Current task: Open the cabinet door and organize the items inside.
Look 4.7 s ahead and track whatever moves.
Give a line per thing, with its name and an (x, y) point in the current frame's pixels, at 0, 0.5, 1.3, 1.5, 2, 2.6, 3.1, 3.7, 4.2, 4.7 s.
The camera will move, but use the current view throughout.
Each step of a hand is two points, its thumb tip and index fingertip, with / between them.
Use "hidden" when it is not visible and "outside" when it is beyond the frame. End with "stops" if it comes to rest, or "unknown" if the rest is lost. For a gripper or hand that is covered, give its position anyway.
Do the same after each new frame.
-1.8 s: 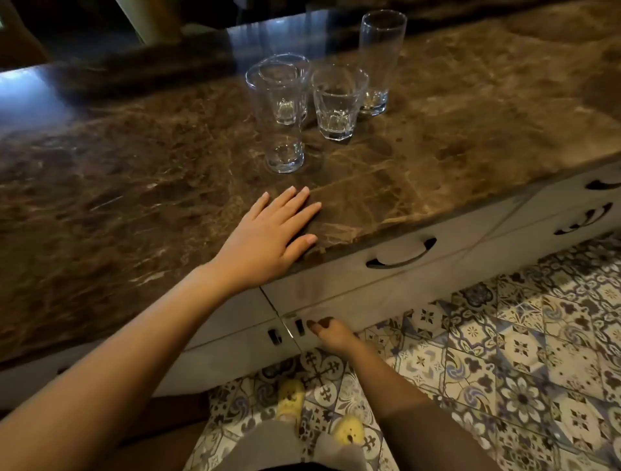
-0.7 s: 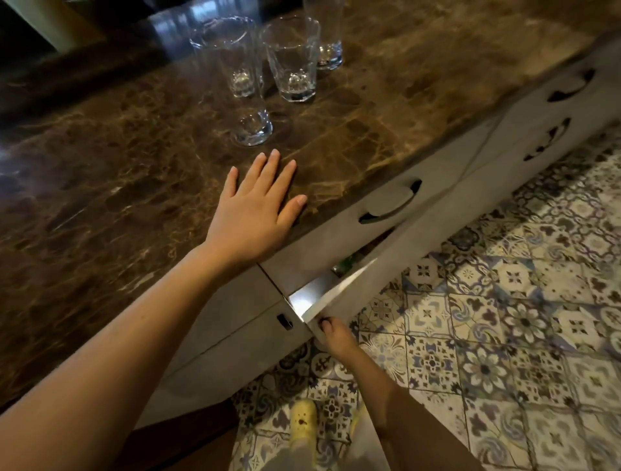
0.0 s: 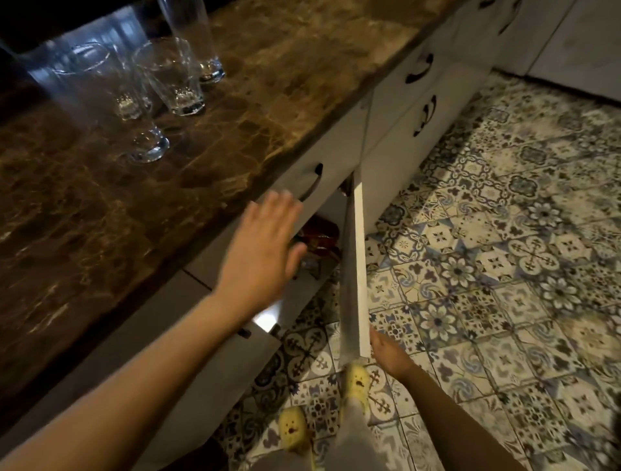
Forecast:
white cabinet door: (355, 272) (376, 270) (403, 271) (406, 269) (427, 251) (436, 232) (429, 228) stops
left hand: (304, 243)/(297, 201) (394, 299)/(384, 292) (297, 140)/(275, 108) (295, 138)/(273, 110) (298, 138)/(274, 112) (299, 139)/(275, 111) (340, 224)/(343, 206) (318, 301)/(314, 308) (304, 283)/(296, 281) (296, 269)/(278, 261)
right hand: (367, 325)/(356, 345) (386, 314)/(373, 317) (449, 302)/(446, 282) (409, 278)/(424, 244) (424, 255)/(452, 221) (437, 226)/(465, 196) (390, 256)/(394, 246) (351, 297)/(356, 297) (323, 280)/(325, 280) (311, 258)/(314, 260)

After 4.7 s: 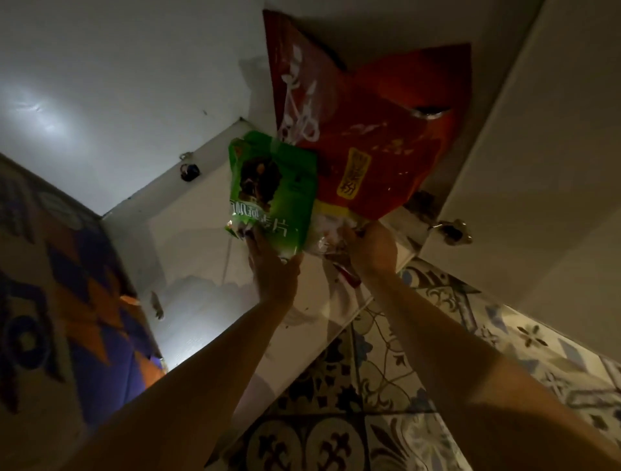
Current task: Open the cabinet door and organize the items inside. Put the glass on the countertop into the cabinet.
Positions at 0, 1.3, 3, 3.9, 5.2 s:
green oatmeal bag: (272, 194) (194, 137) (154, 50) hidden hidden
red soy milk powder bag: (367, 141) (254, 82) outside hidden hidden
left hand: (301, 252)/(255, 224) (240, 186)/(211, 163) outside unknown
right hand: (344, 224)/(350, 232) (266, 144)/(272, 158) outside unknown

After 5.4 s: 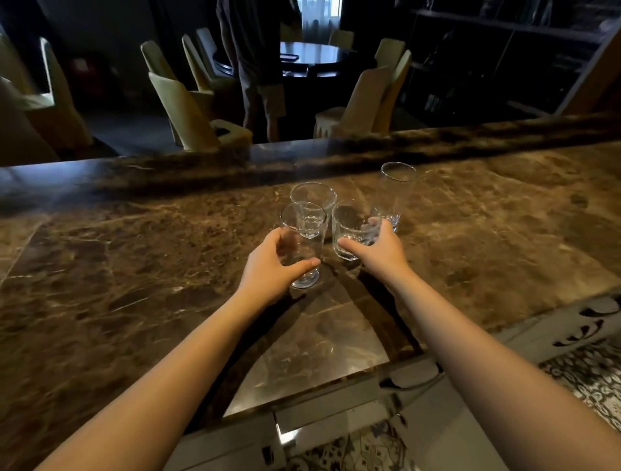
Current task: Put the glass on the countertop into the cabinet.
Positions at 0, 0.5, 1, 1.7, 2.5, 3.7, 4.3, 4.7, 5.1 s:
tall clear glass: (304, 248) (224, 262) (252, 266) (417, 242) (433, 216) (537, 316) (493, 447) (429, 439) (397, 407)
tall clear glass: (392, 196) (392, 196) (392, 196) (392, 196) (394, 207) (506, 322) (450, 444) (401, 440) (378, 420)
short faceted glass: (353, 232) (286, 237) (273, 227) (273, 227) (273, 227) (273, 227) hidden hidden hidden
left hand: (318, 260)/(298, 231) (236, 279)/(220, 243) (266, 280)/(248, 245) (388, 222)/(364, 190) (416, 204)/(395, 177) (589, 362)/(535, 296) outside/(467, 425) (425, 459)/(415, 440) (394, 436)/(392, 411)
right hand: (336, 239)/(366, 222) (268, 249)/(298, 223) (283, 274)/(291, 233) (411, 243)/(432, 222) (422, 198)/(458, 168) (585, 340)/(576, 279) (505, 458)/(504, 415) (434, 448)/(438, 414) (398, 419)/(404, 391)

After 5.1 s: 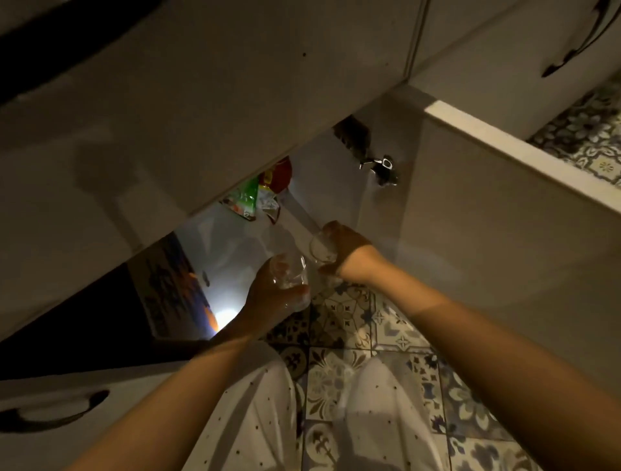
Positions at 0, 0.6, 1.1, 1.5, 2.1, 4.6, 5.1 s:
tall clear glass: (327, 254) (309, 234) (301, 218) (299, 212) stops
tall clear glass: (291, 280) (287, 266) (285, 255) (282, 255) (286, 256) (311, 226) (311, 226)
left hand: (311, 293)/(300, 261) (295, 268)/(280, 251) (294, 255)/(279, 242) (291, 255)/(273, 242) (295, 257)/(278, 242) (301, 266)/(292, 258) (309, 301)/(302, 283)
right hand: (316, 269)/(322, 229) (299, 244)/(308, 220) (292, 228)/(301, 207) (289, 219)/(301, 204) (292, 220)/(306, 206) (306, 268)/(309, 258) (322, 304)/(323, 284)

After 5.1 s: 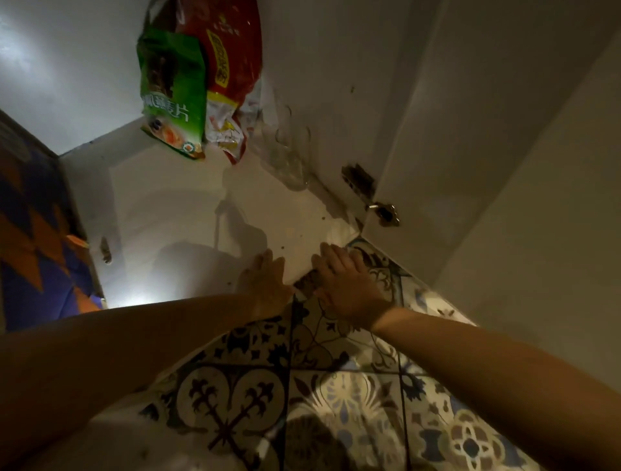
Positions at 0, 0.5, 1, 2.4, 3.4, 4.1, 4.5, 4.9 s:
left hand: (290, 283)/(278, 254) (322, 413)/(298, 394) unknown
right hand: (314, 288)/(315, 253) (397, 417)/(408, 380) unknown

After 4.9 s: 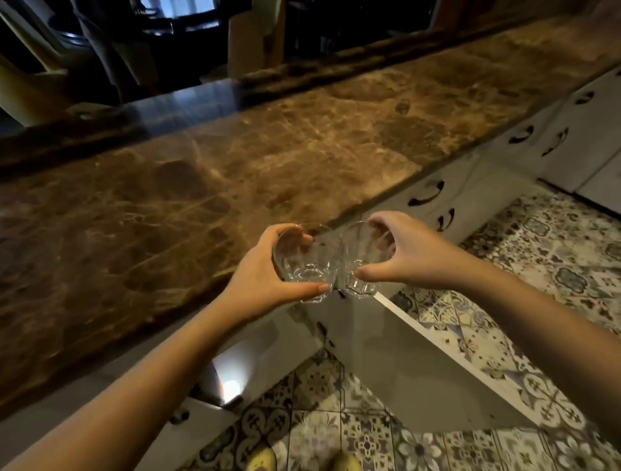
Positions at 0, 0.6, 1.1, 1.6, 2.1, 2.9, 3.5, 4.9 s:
short faceted glass: (309, 264) (300, 345) (283, 356) (278, 340) (272, 328) (272, 321) (272, 324) (279, 310)
short faceted glass: (365, 259) (355, 337) (325, 351) (305, 340) (288, 334) (288, 330) (286, 329) (288, 324)
left hand: (330, 291)/(305, 227) (313, 369)/(301, 326) (293, 372)/(288, 352) (285, 348)/(272, 330) (278, 333)/(267, 318) (278, 326)/(267, 310) (275, 331)/(274, 315) (279, 321)/(275, 307)
right hand: (348, 271)/(360, 215) (343, 355)/(353, 310) (316, 366)/(335, 332) (299, 351)/(313, 325) (282, 337)/(296, 321) (279, 334)/(298, 317) (280, 331)/(290, 326) (285, 331)/(298, 320)

